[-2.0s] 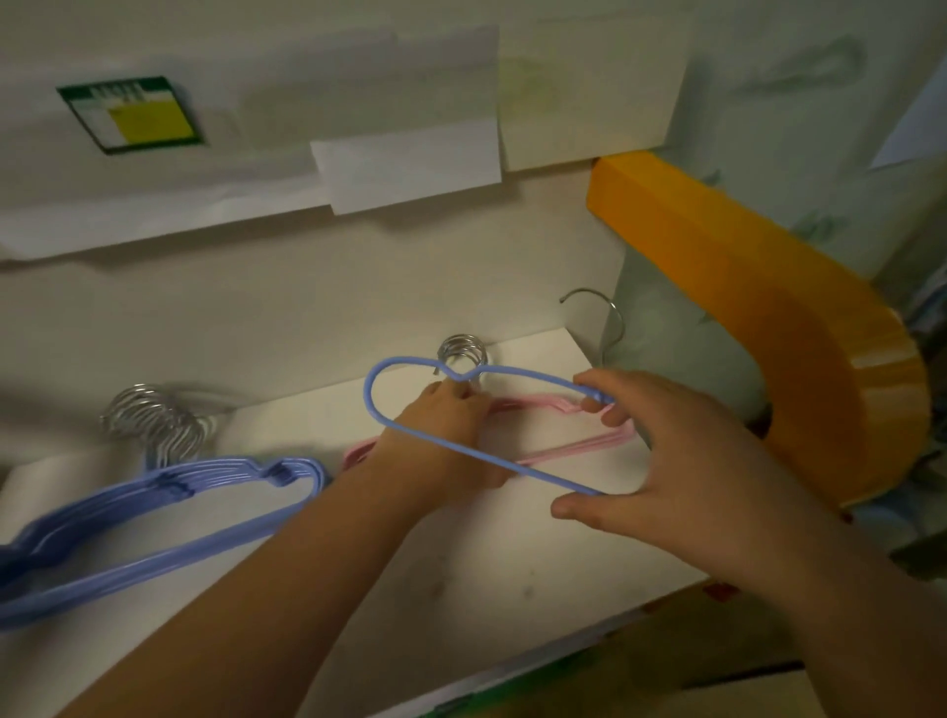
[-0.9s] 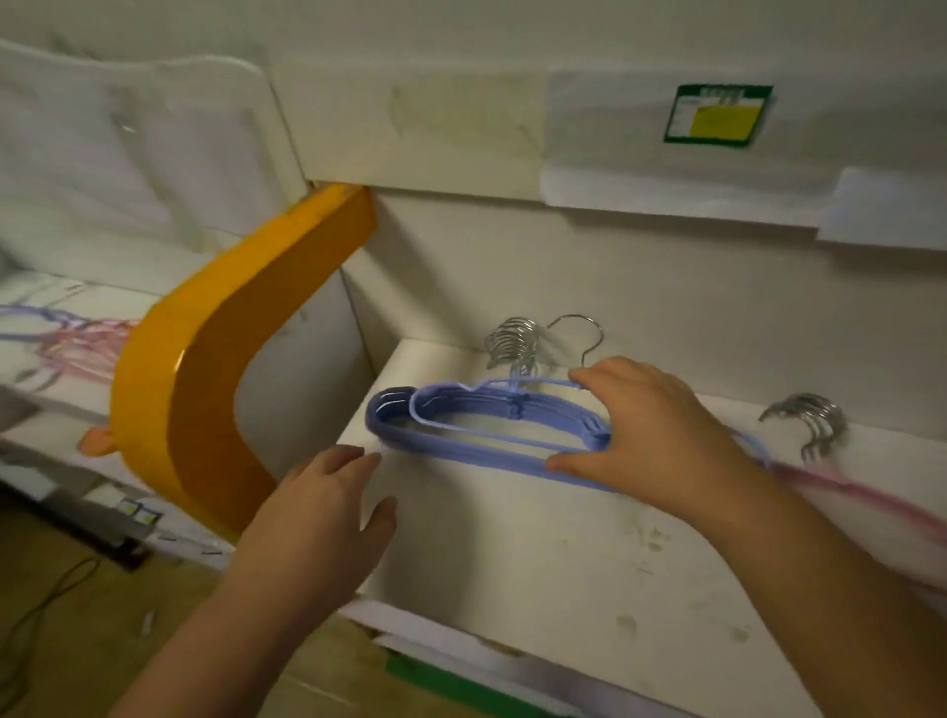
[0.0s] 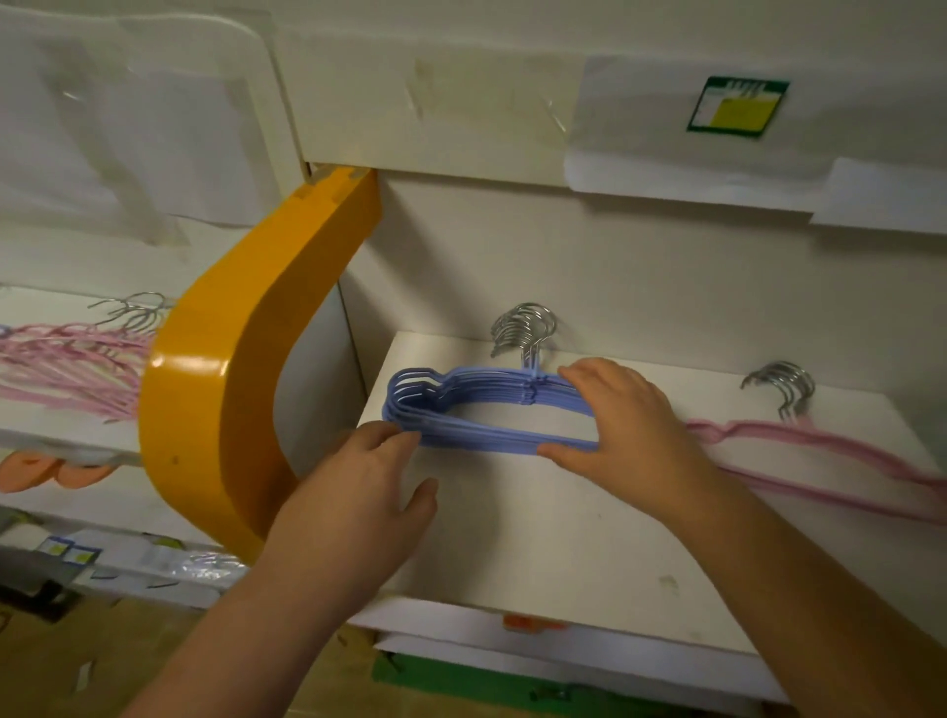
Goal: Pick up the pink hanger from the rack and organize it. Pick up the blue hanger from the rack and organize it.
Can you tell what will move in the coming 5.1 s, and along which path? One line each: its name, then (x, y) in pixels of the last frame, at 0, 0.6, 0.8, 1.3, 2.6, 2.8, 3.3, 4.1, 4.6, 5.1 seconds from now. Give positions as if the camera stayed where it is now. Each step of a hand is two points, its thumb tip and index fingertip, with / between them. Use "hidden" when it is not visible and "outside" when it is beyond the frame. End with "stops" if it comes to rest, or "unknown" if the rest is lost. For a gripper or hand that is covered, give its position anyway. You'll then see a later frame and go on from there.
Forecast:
left hand: (440, 468)/(431, 414) (484, 535)/(479, 466) (443, 640)/(424, 534) outside outside outside outside outside outside outside
right hand: (537, 450)/(559, 378) (695, 567)/(705, 494) (671, 643)/(670, 551) outside outside outside outside (23, 387)/(131, 335) (28, 392)/(94, 338) (38, 393)/(89, 321)

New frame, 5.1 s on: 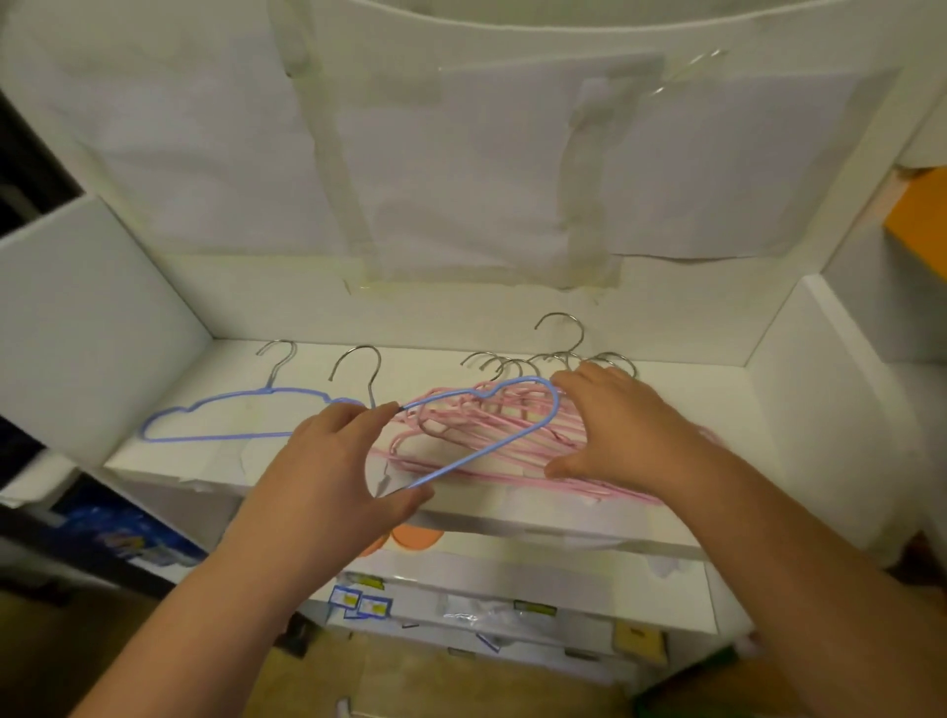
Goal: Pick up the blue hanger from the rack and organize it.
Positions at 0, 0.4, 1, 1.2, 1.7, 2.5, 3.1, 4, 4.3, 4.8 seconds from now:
blue hanger: (388, 454) (366, 460) (638, 709) outside hidden outside outside hidden hidden hidden
pink hanger: (570, 437) (616, 488) outside hidden hidden outside outside hidden hidden hidden
left hand: (430, 487)/(400, 395) (404, 516)/(377, 406) outside/(678, 630) outside unknown
right hand: (543, 475)/(545, 384) (555, 551)/(590, 427) outside unknown

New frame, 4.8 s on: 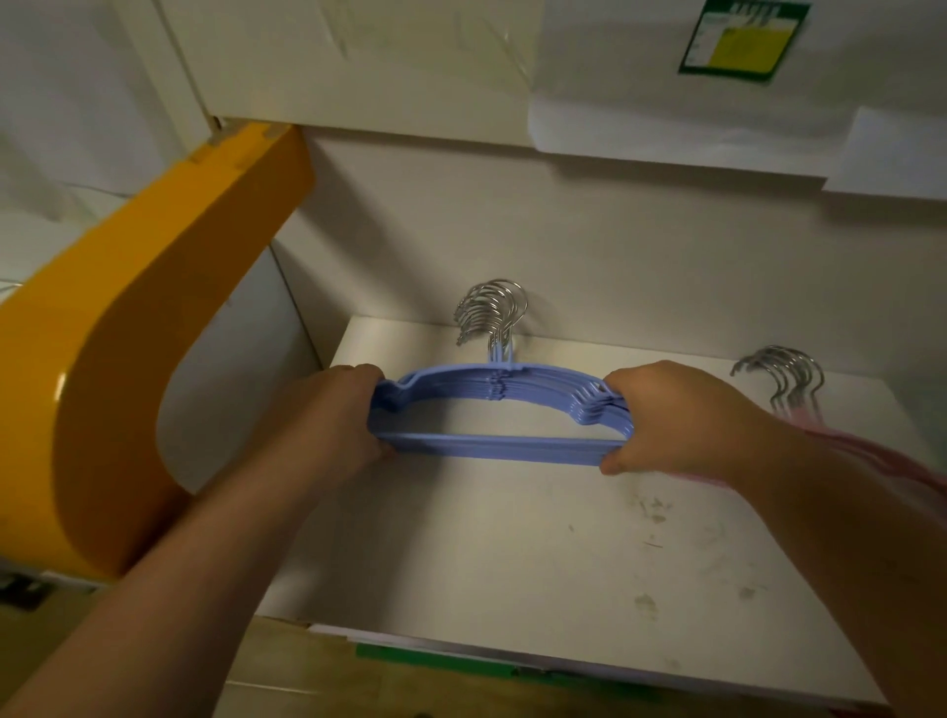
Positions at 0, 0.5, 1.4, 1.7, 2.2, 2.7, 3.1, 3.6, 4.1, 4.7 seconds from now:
left hand: (391, 436)/(395, 395) (393, 450)/(394, 399) (355, 414)/(334, 420) (344, 416)/(329, 429) (400, 409)/(404, 400) (437, 400)/(434, 388) (470, 371)/(459, 374) (459, 373)/(456, 373) (454, 365)/(462, 363) (448, 461)/(456, 448)
right hand: (610, 459)/(628, 419) (611, 449)/(624, 412) (627, 400)/(646, 406) (612, 406)/(642, 408) (583, 418)/(618, 411) (549, 401)/(588, 401) (541, 372)/(579, 379) (552, 385)/(570, 382) (559, 401)/(577, 396) (529, 472)/(545, 455)

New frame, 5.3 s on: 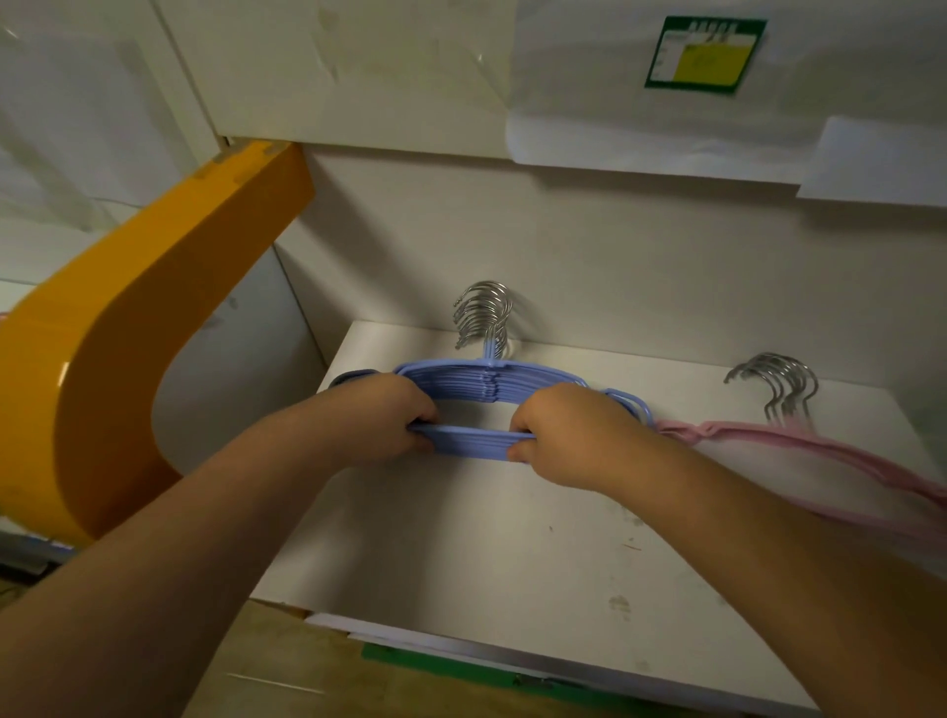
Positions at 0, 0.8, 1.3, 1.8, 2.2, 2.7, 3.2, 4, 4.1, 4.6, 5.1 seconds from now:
left hand: (435, 434)/(430, 431) (414, 444)/(409, 439) (429, 454)/(425, 420) (338, 415)/(334, 410) (336, 410)/(327, 420) (320, 411)/(314, 400) (333, 408)/(319, 424) (361, 441)/(368, 386) (362, 439)/(367, 383) (368, 437)/(378, 384) (370, 441)/(382, 392)
right hand: (507, 440)/(520, 444) (538, 462)/(549, 451) (547, 475)/(573, 458) (617, 415)/(631, 415) (601, 419)/(628, 411) (592, 407)/(624, 407) (612, 410)/(636, 409) (597, 462)/(587, 411) (603, 455)/(593, 408) stops

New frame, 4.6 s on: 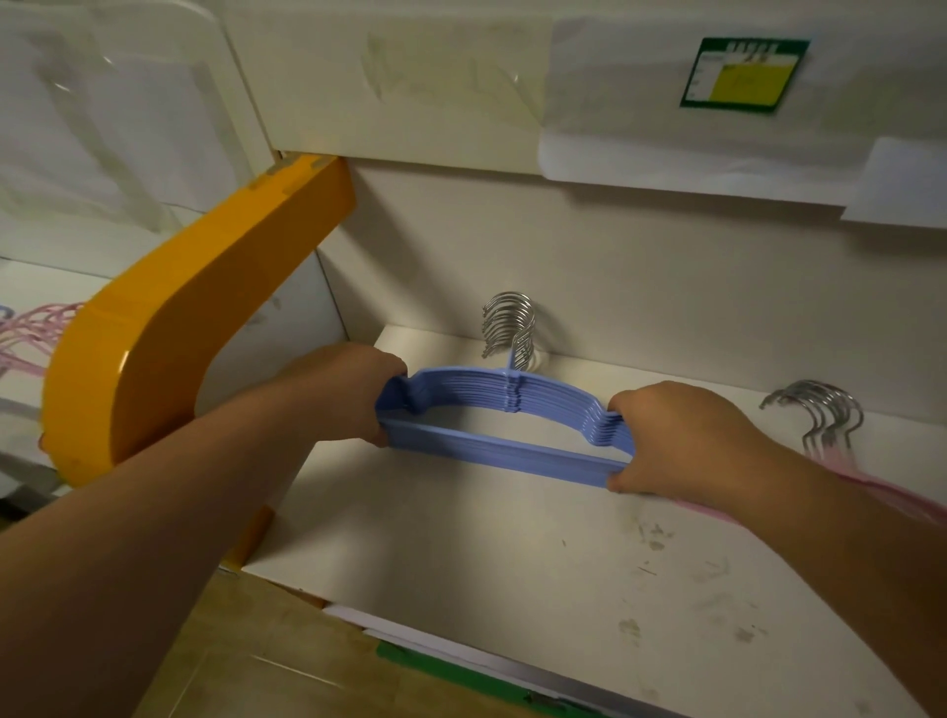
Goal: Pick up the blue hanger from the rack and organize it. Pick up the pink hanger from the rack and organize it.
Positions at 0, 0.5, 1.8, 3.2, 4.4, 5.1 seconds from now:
stack of blue hangers: (509, 423) (510, 422) (490, 420) stops
left hand: (392, 435)/(405, 385) (394, 440)/(408, 393) outside outside outside outside
right hand: (619, 474)/(621, 434) (616, 476)/(618, 429) outside outside (45, 352)/(113, 309) (46, 373)/(119, 343)

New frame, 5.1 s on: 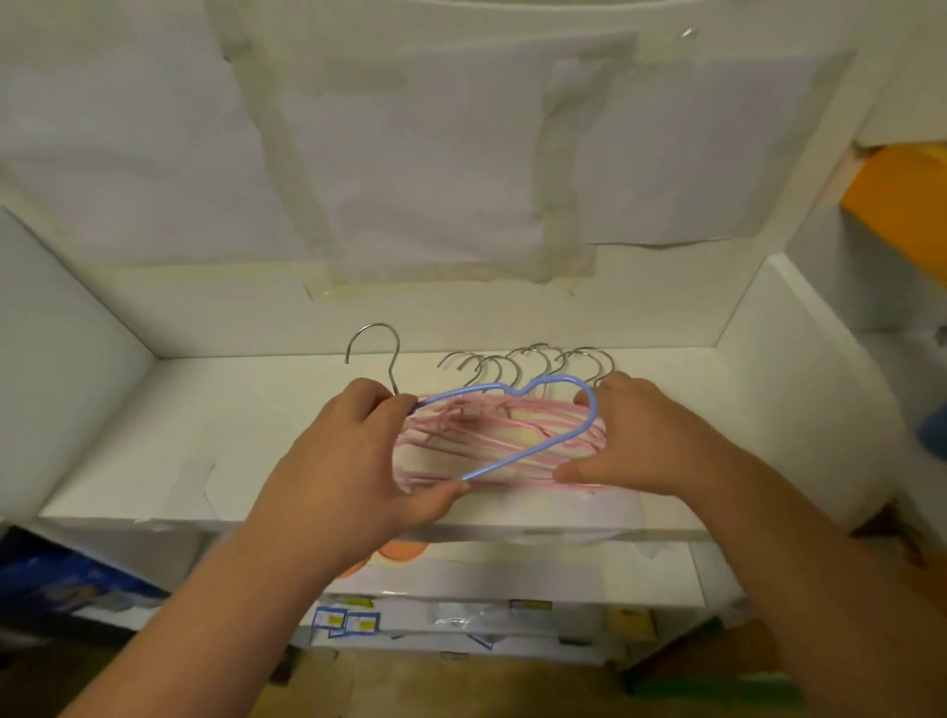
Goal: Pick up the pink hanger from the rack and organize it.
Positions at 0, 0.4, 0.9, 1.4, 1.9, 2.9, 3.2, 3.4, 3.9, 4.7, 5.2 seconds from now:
blue hanger: (414, 452) (334, 485) (634, 663) hidden outside outside outside outside outside hidden hidden
pink hanger: (595, 437) (602, 464) outside hidden hidden outside outside outside outside hidden hidden
left hand: (460, 487)/(418, 409) (382, 533)/(353, 443) outside/(671, 559) unknown
right hand: (555, 479)/(574, 422) (545, 503)/(587, 416) outside unknown

